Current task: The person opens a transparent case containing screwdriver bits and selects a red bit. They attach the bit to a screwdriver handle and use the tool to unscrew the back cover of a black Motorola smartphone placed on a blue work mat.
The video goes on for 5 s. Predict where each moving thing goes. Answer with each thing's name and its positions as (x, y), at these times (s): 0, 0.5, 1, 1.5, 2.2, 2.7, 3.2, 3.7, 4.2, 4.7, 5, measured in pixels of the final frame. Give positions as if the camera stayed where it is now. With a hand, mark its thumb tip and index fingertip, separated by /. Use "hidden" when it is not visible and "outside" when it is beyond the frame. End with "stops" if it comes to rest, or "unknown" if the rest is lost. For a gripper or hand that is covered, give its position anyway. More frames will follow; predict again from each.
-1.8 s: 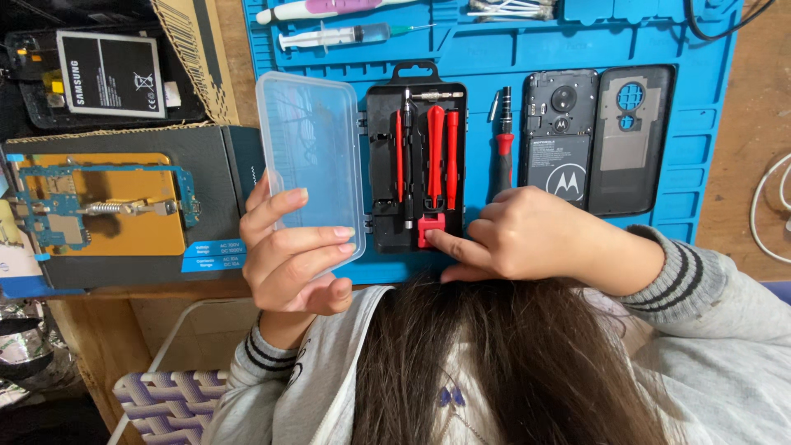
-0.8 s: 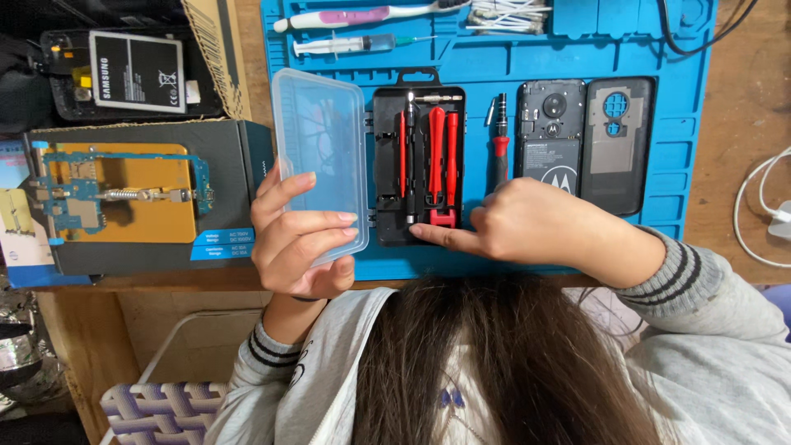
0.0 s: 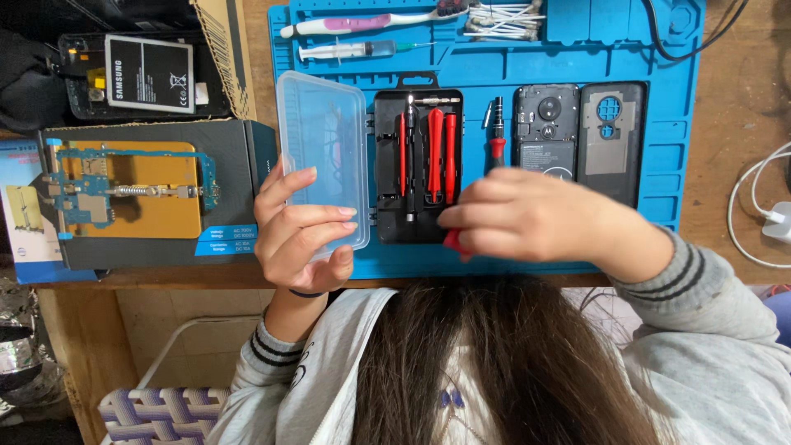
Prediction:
black tool case with transparent lid: (391, 166) (392, 165) (396, 166) (414, 164) (422, 153) (416, 170) (264, 224) (242, 207) (198, 185) (166, 190) (161, 198)
small red magnetizer block: (455, 242) (499, 67) (480, 62) stops
left hand: (352, 254)/(356, 231) (333, 266)/(353, 225) (333, 277)/(348, 226) (476, 249)/(476, 201) (467, 212)/(417, 113) (443, 241)/(409, 121) (275, 330)/(200, 215) (249, 289)/(163, 193) (213, 257)/(112, 158) (284, 224)/(158, 148) (508, 224)/(522, 171)
right hand: (453, 258)/(463, 241) (528, 60)/(498, 56) (549, 41)/(459, 32) (553, 118)/(504, 119) (459, 203)/(473, 190) (461, 214)/(472, 210) (461, 237)/(448, 226) (455, 225)/(443, 216) (453, 229)/(449, 222) (555, 170)/(544, 156) (637, 163)/(665, 142)

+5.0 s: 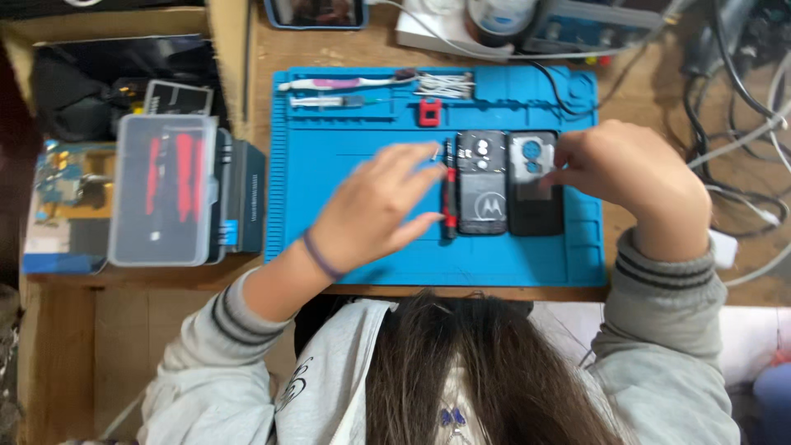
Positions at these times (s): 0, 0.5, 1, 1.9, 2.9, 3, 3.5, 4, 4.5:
red and black screwdriver: (449, 194) (449, 194) (436, 195) (426, 190) (423, 198) (428, 191) (433, 172) (435, 174) (410, 150)
small metal screwdriver bit: (436, 153) hidden hidden (415, 157) (451, 179) (454, 173) (469, 145) (470, 151) (436, 113)
left hand: (436, 217)/(442, 172) (433, 194)/(444, 162) (429, 162)/(452, 126) (415, 160)/(412, 120) (446, 172)/(443, 173) (455, 188)/(443, 146) (436, 178)/(450, 150) (444, 179)/(453, 156) (419, 151)/(421, 127)
right hand: (548, 184)/(568, 169) (532, 194)/(544, 167) (439, 205)/(428, 194) (450, 169)/(450, 170) (453, 172)/(456, 176) (469, 149)/(468, 158) (475, 132)/(478, 129) (473, 144)/(479, 138) (504, 242)/(479, 146)

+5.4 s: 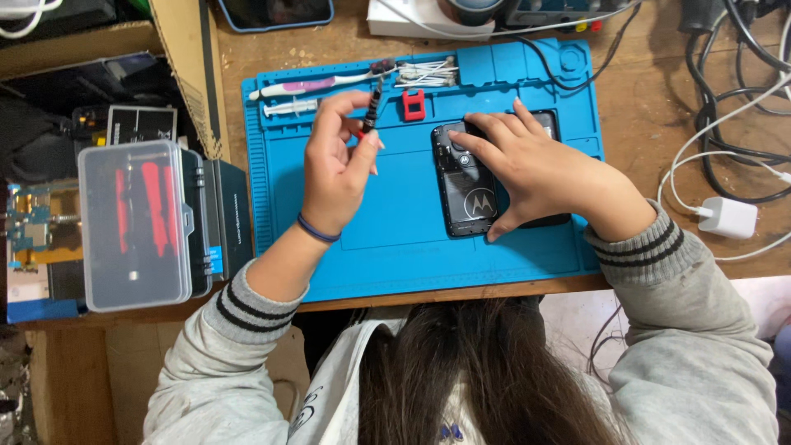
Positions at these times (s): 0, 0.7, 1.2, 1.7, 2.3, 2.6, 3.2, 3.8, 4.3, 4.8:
red and black screwdriver: (367, 127) (348, 159) (360, 146) (371, 157) (495, 126) (468, 154) (458, 155) (518, 148) (710, 324) (639, 219)
small metal screwdriver bit: (381, 78) (315, 98) (331, 77) (345, 80) (444, 155) (423, 163) hidden hidden (618, 325) (556, 247)
black Motorola smartphone: (466, 179) (418, 195) (402, 196) (402, 194) (410, 190) stops
left hand: (375, 134)/(369, 103) (331, 112)/(346, 80) (363, 121)/(349, 82) (369, 125)/(343, 75) (429, 248)/(424, 143) (433, 268)/(427, 145) (435, 274)/(428, 151) (425, 274)/(428, 154) (433, 232)/(420, 142) (370, 159)/(370, 142)
right hand: (494, 245)/(450, 133) (440, 257)/(399, 145) (396, 256)/(388, 146) (403, 258)/(396, 141) (475, 143)/(468, 121) (438, 176)/(445, 143) (434, 183)/(436, 150) (503, 188)/(494, 131) (726, 330)/(719, 313) (621, 238)/(623, 209)

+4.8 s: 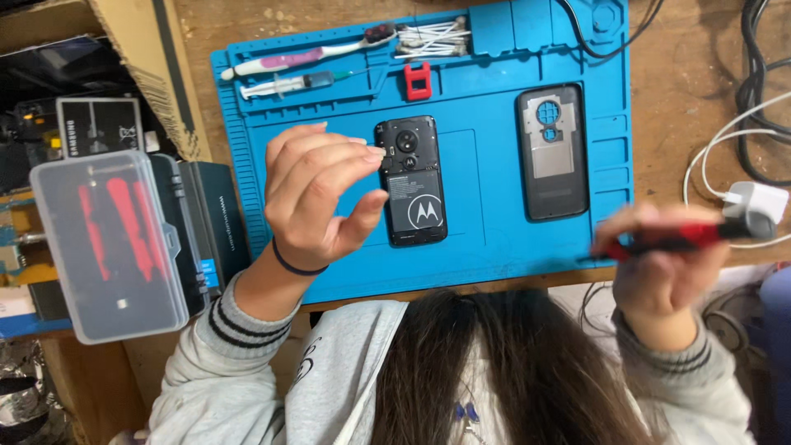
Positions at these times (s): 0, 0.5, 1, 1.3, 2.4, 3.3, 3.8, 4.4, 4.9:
red and black screwdriver: (680, 239) (468, 121) (501, 122) (494, 122) (452, 152) (450, 142) stops
small metal screwdriver bit: (581, 261) (431, 169) (437, 165) (433, 161) hidden hidden hidden hidden hidden
left hand: (379, 197)/(376, 165) (369, 172)/(373, 162) (230, 424)/(255, 412) outside (448, 138)/(485, 120) (452, 128)/(479, 110) (456, 135)/(479, 114) (442, 128)/(467, 110) (440, 129)/(467, 106)
right hand: (657, 260)/(661, 223) (462, 144)/(453, 116) (492, 142)/(485, 116) (483, 144)/(477, 118) (457, 157)/(452, 159) (458, 136)/(450, 116) (458, 136)/(450, 119) (459, 168)/(444, 97) (453, 132)/(427, 107)

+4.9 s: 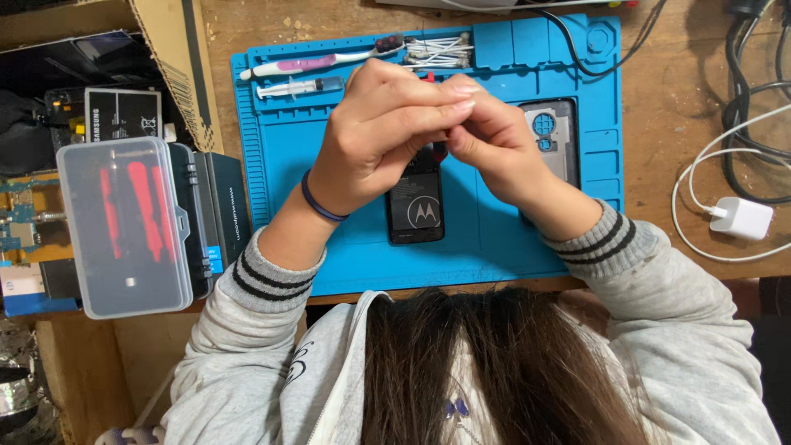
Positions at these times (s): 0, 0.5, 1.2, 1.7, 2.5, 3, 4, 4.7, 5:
left hand: (440, 127)/(465, 108) (439, 133)/(474, 118) (424, 118)/(470, 115) (437, 138)/(469, 147) (453, 151)/(465, 117) (463, 163)/(475, 131) (458, 154)/(477, 117) (459, 155)/(477, 120) (453, 158)/(479, 125)
right hand: (452, 135)/(431, 112) (455, 131)/(446, 163) (446, 153)/(446, 117) (466, 131)/(450, 135) (471, 134)/(438, 114) (452, 162)/(463, 127) (452, 143)/(456, 119) (453, 146)/(453, 124) (443, 150)/(450, 126)

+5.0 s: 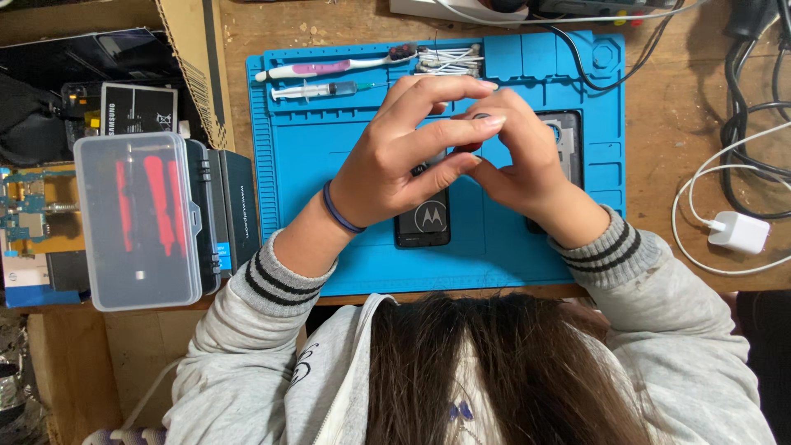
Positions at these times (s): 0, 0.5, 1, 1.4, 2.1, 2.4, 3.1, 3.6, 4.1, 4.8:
red and black screwdriver: (466, 146) (467, 147) (482, 128) (497, 110) (494, 114) (492, 116) (493, 116) (490, 117) (490, 117) (507, 107)
small metal screwdriver bit: hidden hidden hidden (445, 173) (444, 172) (444, 173) (444, 173) (443, 173) (445, 173) (476, 175)
left hand: (472, 158)/(498, 126) (472, 154)/(495, 127) (464, 137)/(481, 82) (430, 153)/(426, 150) (424, 159)/(426, 163) (425, 160)/(426, 162) (425, 161)/(426, 162) (424, 160)/(427, 162) (441, 177)/(439, 166) (445, 170)/(440, 167)
right hand: (457, 152)/(465, 129) (472, 154)/(476, 118) (463, 143)/(466, 137) (474, 124)/(473, 120) (469, 130)/(467, 124) (467, 134)/(467, 127) (469, 134)/(466, 125) (466, 134)/(465, 127) (466, 136)/(465, 129) (482, 116)/(487, 118)

